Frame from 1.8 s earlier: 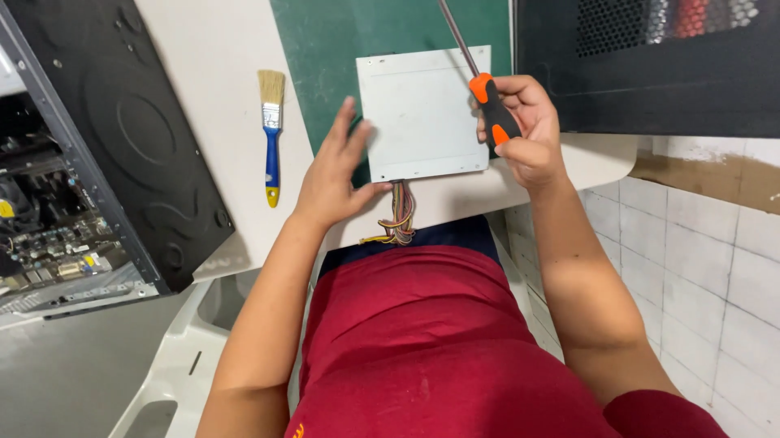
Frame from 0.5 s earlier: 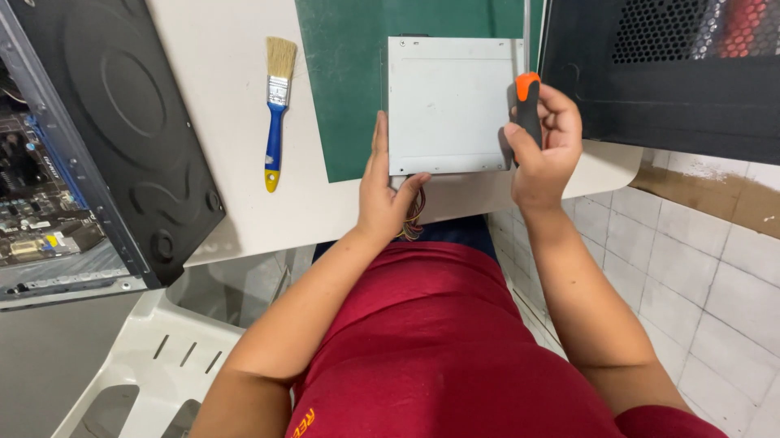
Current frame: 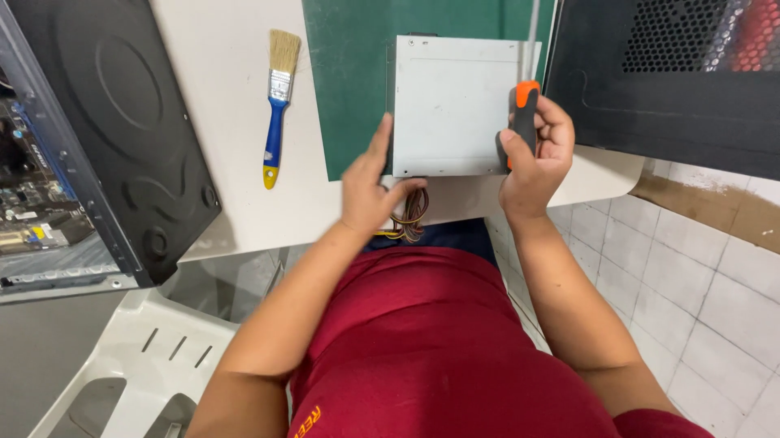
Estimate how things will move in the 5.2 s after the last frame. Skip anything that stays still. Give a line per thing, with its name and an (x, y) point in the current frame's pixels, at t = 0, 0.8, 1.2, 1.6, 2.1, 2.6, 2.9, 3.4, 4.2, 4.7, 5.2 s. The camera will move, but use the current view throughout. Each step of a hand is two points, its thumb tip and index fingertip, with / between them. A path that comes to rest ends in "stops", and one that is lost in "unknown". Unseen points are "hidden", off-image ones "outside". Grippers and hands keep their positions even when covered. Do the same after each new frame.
orange and black screwdriver: (526, 92) (519, 60) (445, 79) (441, 80) (446, 85) (494, 137) (560, 182) (541, 187) (551, 184) (548, 193) (555, 202)
left hand: (426, 183)/(381, 115) (416, 181)/(409, 190) (416, 179)/(409, 191) (416, 177)/(421, 177) (429, 171)/(424, 192) (433, 166)/(431, 192) (431, 163)/(418, 205) (429, 164)/(424, 200) (392, 182)/(385, 179) (388, 161)/(390, 151) (398, 167)/(399, 158)
right hand: (501, 128)/(535, 98) (499, 107)/(536, 69) (443, 122)/(460, 80) (441, 123)/(456, 81) (454, 127)/(461, 83) (532, 160)/(506, 122) (624, 207)/(574, 175) (600, 213)/(553, 174) (610, 208)/(568, 177) (606, 219)/(565, 185) (612, 220)/(573, 195)

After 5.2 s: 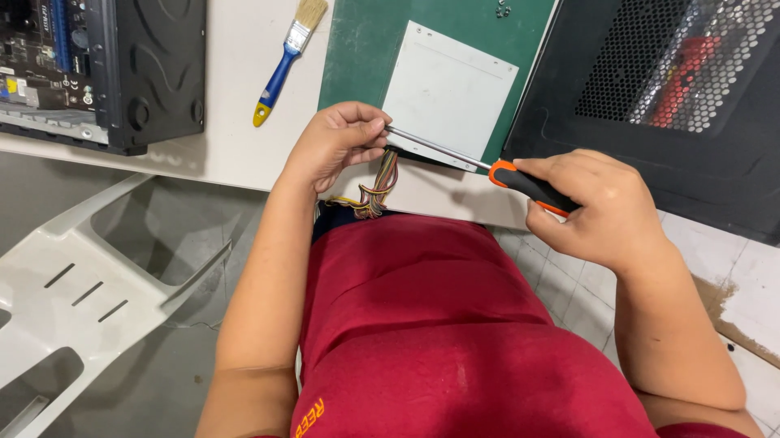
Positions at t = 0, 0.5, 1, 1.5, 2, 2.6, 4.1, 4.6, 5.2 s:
orange and black screwdriver: (502, 173) (502, 172) (505, 173) (503, 173) (506, 174) (516, 168) (488, 177) (477, 174) (454, 160)
left hand: (382, 124)/(385, 120) (387, 120)/(388, 114) (382, 112)/(389, 111) (385, 115)/(387, 112) (376, 108)/(379, 99) (451, 166)/(376, 108) (408, 154)/(401, 122) stops
right hand: (542, 198)/(516, 167) (539, 200)/(518, 166) (544, 200)/(522, 168) (541, 199)/(517, 168) (543, 200)/(520, 168) (552, 200)/(534, 164) (534, 205)/(504, 169) (522, 200)/(494, 165) (493, 178)/(473, 160)

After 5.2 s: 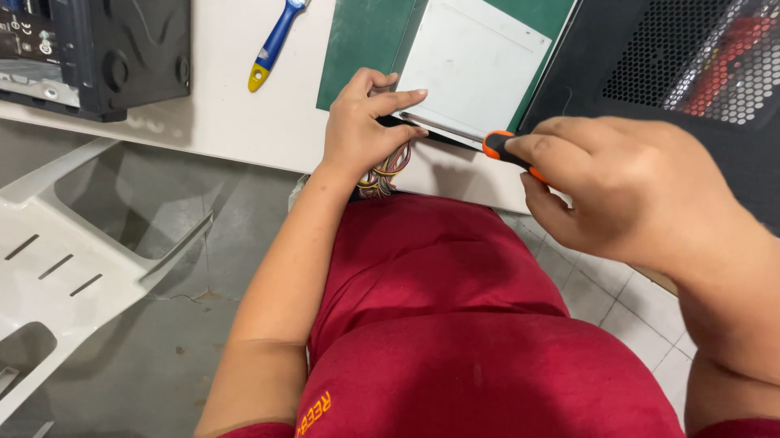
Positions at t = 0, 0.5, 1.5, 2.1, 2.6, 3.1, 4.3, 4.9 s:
orange and black screwdriver: (496, 145) (517, 135) (513, 145) (504, 144) (549, 138) (564, 146) (560, 156) (572, 166)
left hand: (424, 130)/(421, 95) (423, 136)/(415, 69) (469, 134)/(387, 95) (471, 134)/(388, 94) (447, 134)/(403, 93) (411, 125)/(426, 104) (393, 141)/(424, 125) (426, 130)/(425, 87)
right hand: (540, 167)/(520, 146) (561, 156)/(549, 136) (560, 166)/(550, 155) (554, 164)/(540, 146) (592, 157)/(597, 134) (605, 166)/(615, 142) (601, 176)/(608, 156) (610, 189)/(619, 169)

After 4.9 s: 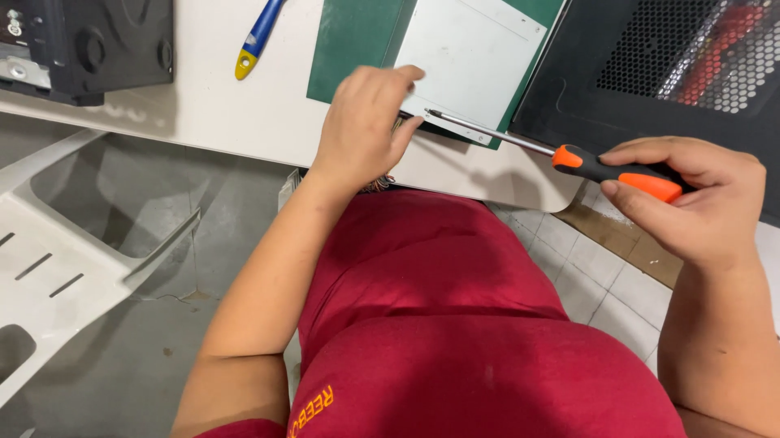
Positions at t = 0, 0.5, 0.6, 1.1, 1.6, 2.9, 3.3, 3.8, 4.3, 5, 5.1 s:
orange and black screwdriver: (567, 158) (545, 160) (541, 156) (517, 144) (513, 142) (531, 150) (522, 154) (519, 154) (510, 147) (447, 15) (445, 22)
left hand: (419, 122)/(418, 77) (447, 128)/(407, 48) (440, 124)/(417, 64) (438, 119)/(417, 83) (441, 124)/(417, 82) (384, 98)/(388, 82) (389, 97)/(394, 95) (396, 95)/(402, 97) (401, 102)/(408, 95) (400, 112)/(374, 82) (400, 113)/(374, 84)
right hand: (604, 180)/(614, 160) (581, 182)/(588, 163) (578, 179)/(584, 161) (560, 167)/(556, 150) (557, 163)/(552, 150) (566, 175)/(567, 158) (553, 179)/(552, 161) (544, 177)/(547, 164) (536, 168)/(542, 150) (453, 69)/(439, 29) (449, 69)/(436, 32)

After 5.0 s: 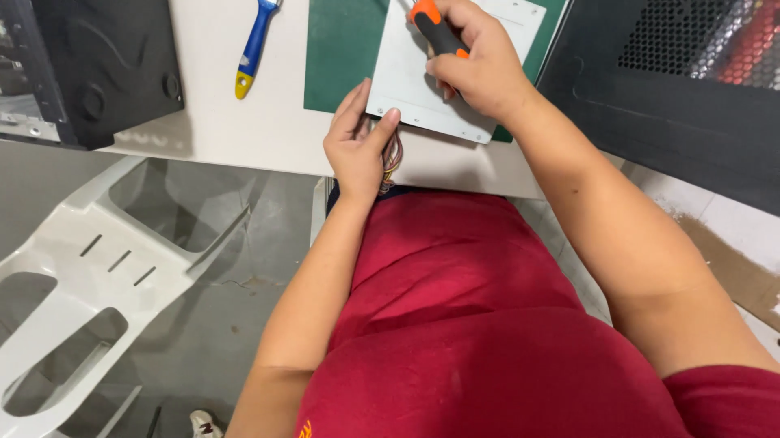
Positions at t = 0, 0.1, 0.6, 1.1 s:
orange and black screwdriver: (424, 12) (422, 20) (519, 144) (499, 133)
right hand: (436, 68)/(419, 28) (432, 69)/(414, 31) (533, 157)/(526, 120) (537, 136)/(515, 112)

